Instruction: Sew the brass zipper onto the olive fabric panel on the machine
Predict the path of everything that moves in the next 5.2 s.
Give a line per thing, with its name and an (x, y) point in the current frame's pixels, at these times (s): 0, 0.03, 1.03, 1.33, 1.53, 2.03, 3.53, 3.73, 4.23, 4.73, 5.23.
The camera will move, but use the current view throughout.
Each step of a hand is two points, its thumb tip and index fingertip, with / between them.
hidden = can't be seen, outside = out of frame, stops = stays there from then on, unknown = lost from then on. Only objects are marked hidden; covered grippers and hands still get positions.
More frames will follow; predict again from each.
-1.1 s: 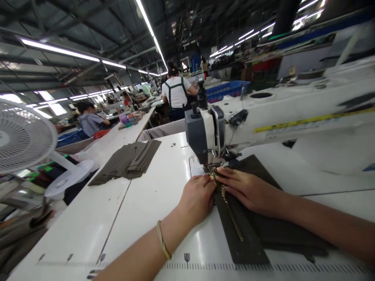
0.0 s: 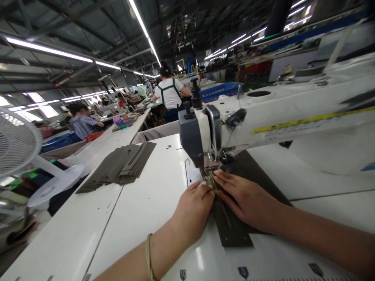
olive fabric panel with brass zipper: (249, 195) (248, 194) (237, 188) (244, 183) (245, 180) (242, 180) (239, 177) (238, 174) (237, 170) (235, 167) (233, 166)
left hand: (213, 197)/(216, 197) (212, 196)/(216, 197) (207, 197)/(213, 192) (213, 203)/(217, 202) (213, 201)/(219, 200) (212, 205)/(219, 200) (209, 198)/(210, 199) (209, 195)/(210, 195) (207, 192)/(209, 188) (208, 187)/(210, 188) (206, 184)/(208, 184)

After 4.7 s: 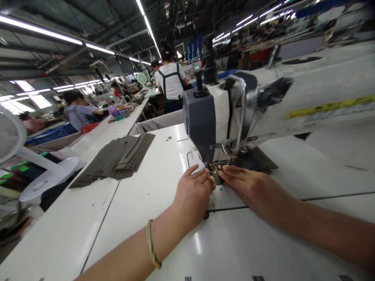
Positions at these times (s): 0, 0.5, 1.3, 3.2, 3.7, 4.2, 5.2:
olive fabric panel with brass zipper: (246, 162) (244, 160) (245, 162) (275, 222) (263, 194) (277, 204) (270, 200)
left hand: (215, 183)/(216, 184) (212, 180)/(213, 180) (211, 180)/(212, 182) (206, 191)/(209, 199) (314, 279)/(311, 230) (219, 194)/(222, 189) (213, 183)/(217, 185)

